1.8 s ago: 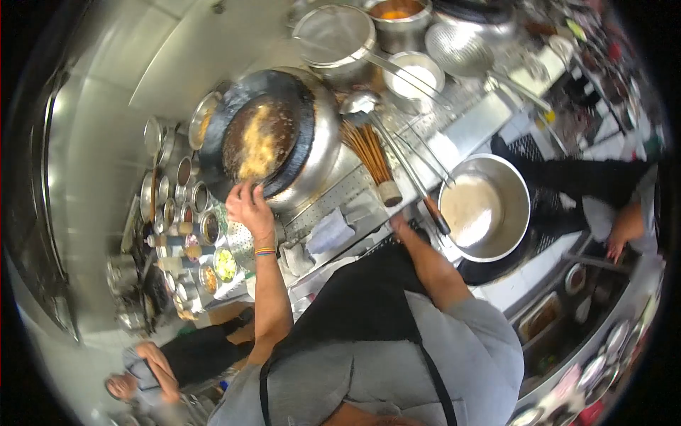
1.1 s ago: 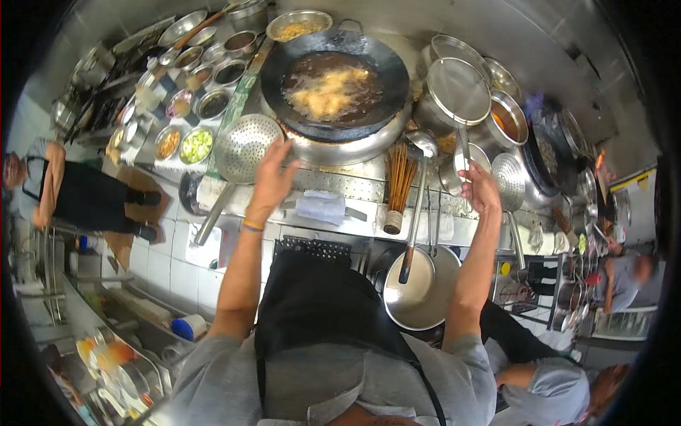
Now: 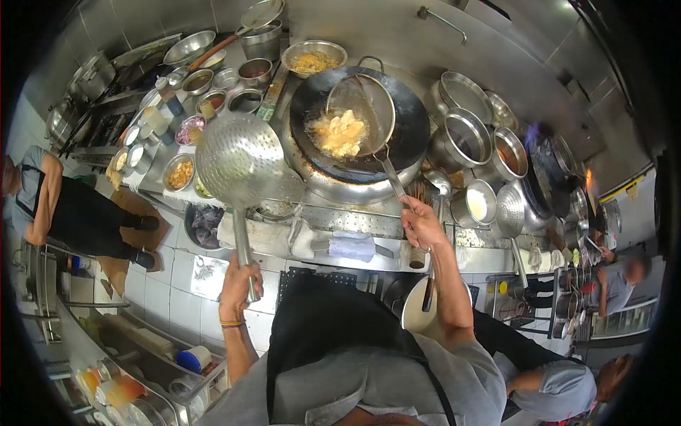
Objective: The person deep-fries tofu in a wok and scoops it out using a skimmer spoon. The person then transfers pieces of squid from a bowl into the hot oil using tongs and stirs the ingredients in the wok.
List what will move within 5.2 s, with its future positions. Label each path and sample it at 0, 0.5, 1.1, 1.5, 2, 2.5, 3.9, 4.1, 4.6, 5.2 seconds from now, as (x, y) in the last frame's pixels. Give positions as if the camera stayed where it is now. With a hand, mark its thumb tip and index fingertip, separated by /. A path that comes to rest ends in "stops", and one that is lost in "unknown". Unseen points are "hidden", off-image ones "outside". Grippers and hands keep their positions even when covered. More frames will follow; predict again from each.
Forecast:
perforated steel skimmer: (239, 160) (339, 132) (323, 127) stops
wire mesh strainer: (360, 115) (409, 90) (474, 133) (474, 133) (474, 133) (474, 133) (474, 133) (474, 133) (488, 143) (497, 196)
steel tofu bowl: hidden hidden hidden hidden outside outside (383, 279) (361, 246) (317, 218) (314, 225)
tofu cubes: hidden hidden hidden hidden outside outside (374, 264) (359, 237) (318, 217) (304, 226)
left hand: (256, 265)/(254, 252) (285, 186)/(290, 158) (243, 142)/(260, 124) (244, 139)/(248, 118) (378, 197)/(384, 192) (430, 310)/(439, 296) (351, 286)/(350, 281) (326, 259)/(323, 253) (285, 228)/(278, 207) (282, 235)/(279, 218)
right hand: (402, 212)/(398, 199) (417, 205)/(419, 190) (508, 213)/(491, 204) (465, 295)/(452, 280) (424, 372)/(422, 360) outside (416, 303)/(416, 292) (425, 246)/(421, 241) (447, 197)/(456, 194) (415, 196)/(425, 205)

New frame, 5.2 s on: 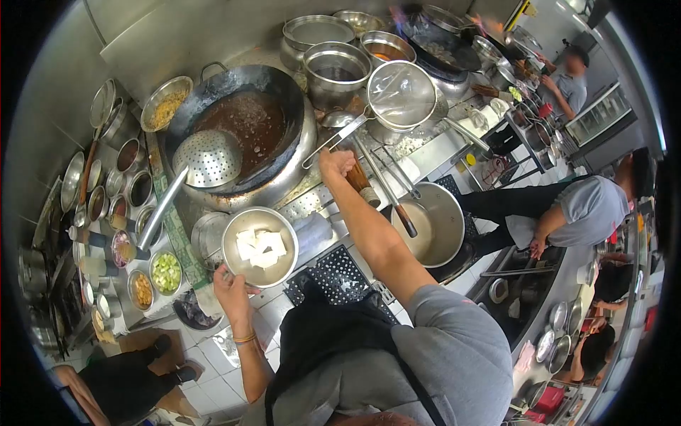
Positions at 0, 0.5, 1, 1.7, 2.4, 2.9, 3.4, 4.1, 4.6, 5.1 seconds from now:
perforated steel skimmer: (208, 159) (208, 159) (208, 159) (208, 159) (208, 159) (208, 159) (208, 159) (208, 159) (206, 160) (191, 131)
wire mesh strainer: (401, 94) (419, 106) (396, 85) (292, 95) (348, 47) (338, 57) (338, 57) (338, 57) (338, 57) (318, 40)
steel tofu bowl: (260, 247) (242, 246) (209, 175) (237, 61) (224, 387) (389, 292) (508, 320) (516, 392) hidden hidden
tofu cubes: (261, 247) (256, 239) (223, 156) (268, 116) (245, 128) stops
left hand: (242, 277)/(230, 264) (223, 272)/(216, 263) (189, 191)/(182, 186) (212, 75)/(206, 66) (230, 412)/(218, 410) (342, 302)/(333, 297) (453, 306)/(450, 301) (419, 299)/(419, 290) (157, 224)/(145, 206) (161, 222)/(153, 208)
right hand: (327, 150)/(343, 150) (369, 133)/(364, 132) (396, 176)/(392, 174) (338, 183)/(336, 182) (381, 105)/(376, 108) (418, 238)/(398, 242) (480, 330)/(478, 323) (492, 315)/(488, 310) (423, 133)/(406, 136) (351, 124)/(344, 117)

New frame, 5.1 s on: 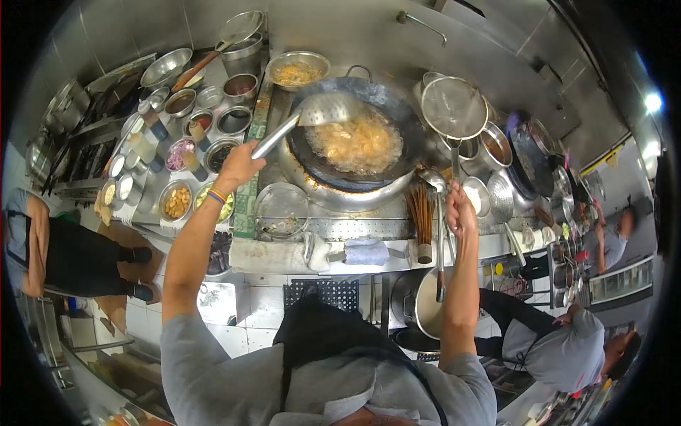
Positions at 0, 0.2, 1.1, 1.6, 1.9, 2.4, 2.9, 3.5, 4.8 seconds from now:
perforated steel skimmer: (326, 110) (311, 85) (236, 115) (252, 117) (306, 97) (349, 123) (340, 135) (326, 142) (326, 145)
wire mesh strainer: (454, 108) (423, 99) (351, 122) (361, 112) (388, 91) (422, 101) stops
tofu cubes: (356, 142) (356, 142) (334, 139) (354, 156) (391, 178) (391, 178) (391, 178) (391, 178) hidden
left hand: (261, 162)/(260, 146) (269, 169)/(265, 165) (240, 259)/(234, 248) (247, 255)/(244, 246) (274, 206)/(269, 192) (312, 163)/(311, 147) (288, 172)/(295, 153) (272, 183)/(280, 162) (259, 193)/(262, 170)
right hand: (455, 190)/(452, 182) (446, 194)/(444, 185) (423, 204)/(414, 199) (416, 209)/(410, 201) (418, 207)/(418, 195) (431, 218)/(432, 207) (433, 221)/(434, 209) (435, 223)/(435, 210) (433, 213)/(433, 198)

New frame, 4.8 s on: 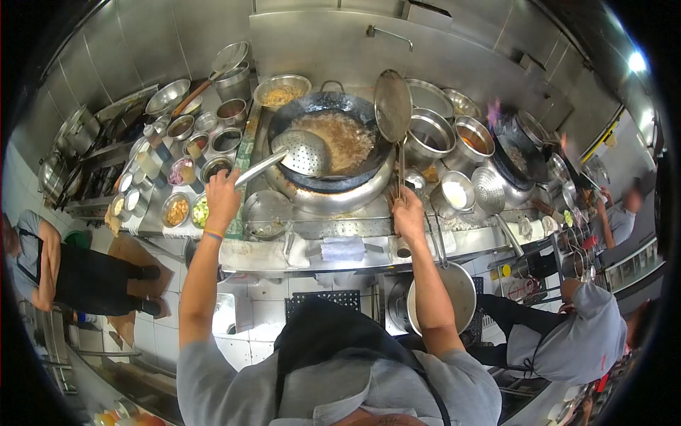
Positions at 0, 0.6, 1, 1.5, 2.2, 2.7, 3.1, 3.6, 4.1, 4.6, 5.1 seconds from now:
wire mesh strainer: (393, 105) (353, 126) (344, 116) (384, 114) (438, 114) (432, 126) stops
left hand: (237, 191)/(238, 171) (231, 305)/(223, 294) (186, 286)/(178, 279) (158, 263)/(153, 257) (172, 212)/(169, 206) (253, 187)/(254, 178) (369, 245)/(366, 237) (446, 340)/(449, 333) (447, 338)/(448, 332) (453, 353)/(455, 350) (448, 350)/(449, 348)
right hand: (399, 201)/(400, 188) (377, 184)/(375, 178) (377, 171)/(372, 163) (334, 77)/(334, 70) (423, 168)/(422, 162) (453, 245)/(438, 235) (440, 358)/(440, 354) (442, 422)/(443, 419) outside outside outside

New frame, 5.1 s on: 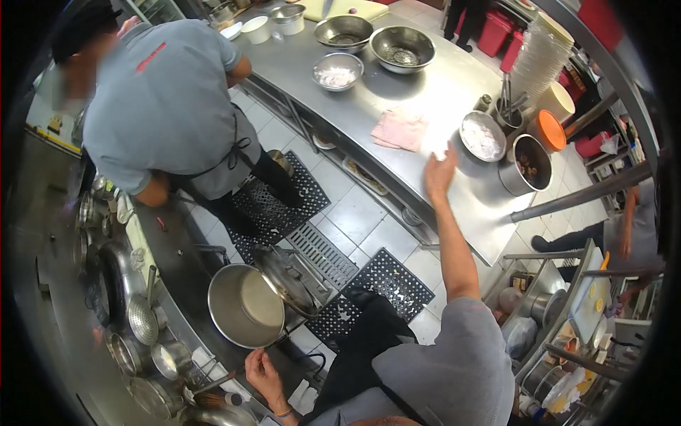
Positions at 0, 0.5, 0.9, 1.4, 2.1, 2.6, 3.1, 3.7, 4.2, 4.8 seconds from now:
steel bowl of squid: (337, 71) (338, 73) (322, 122) (261, 403) outside outside outside outside outside outside
metal tongs: (206, 371) (206, 371) (206, 371) (206, 371) (206, 371) (201, 374) outside outside outside outside
left hand: (264, 356)/(262, 352) (273, 390)/(271, 387) (283, 400)/(280, 397) outside outside outside outside outside outside outside
right hand: (431, 153)/(445, 139) (337, 101)/(348, 84) (334, 139)/(346, 134) (291, 387)/(286, 385) (232, 418)/(225, 418) (208, 365)/(199, 362) outside outside outside outside

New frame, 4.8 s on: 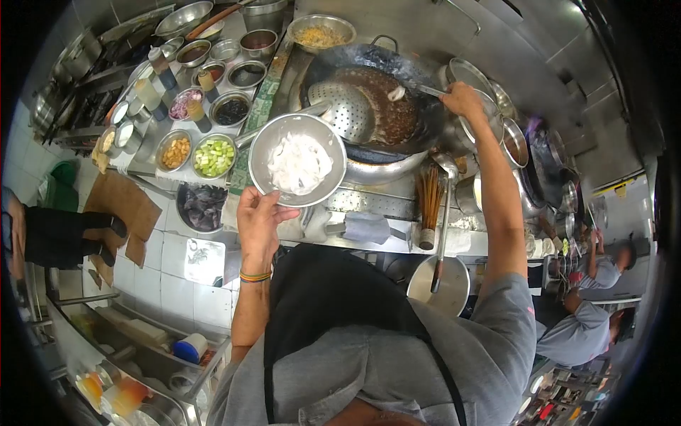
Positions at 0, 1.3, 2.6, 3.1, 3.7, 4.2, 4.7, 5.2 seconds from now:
steel bowl of squid: (297, 160) (307, 151) (302, 157) (294, 163) (301, 156) (292, 166) (288, 156) (314, 169)
metal tongs: (428, 91) (391, 152) (428, 122) (440, 102) (386, 141) (412, 74) (375, 152) (449, 123)
white squid piece: hidden (333, 138) (367, 115) hidden hidden hidden hidden hidden
white squid piece: hidden hidden hidden hidden (326, 144) (380, 75) hidden hidden
white squid piece: hidden hidden hidden hidden hidden hidden (318, 162) (398, 106)
left hand: (274, 192)/(269, 191) (292, 185)/(286, 187) (288, 188)/(284, 185) (274, 196)/(271, 191) (277, 192)/(275, 188) (274, 198)/(271, 194) (273, 195)/(265, 200) (294, 198)/(289, 195)
right hand: (446, 93)/(454, 87) (437, 172)/(438, 155) (460, 147)/(461, 131) (455, 119)/(462, 110) (434, 154)/(432, 134) (431, 85)/(440, 79) (415, 156)/(414, 140) (471, 143)/(475, 129)

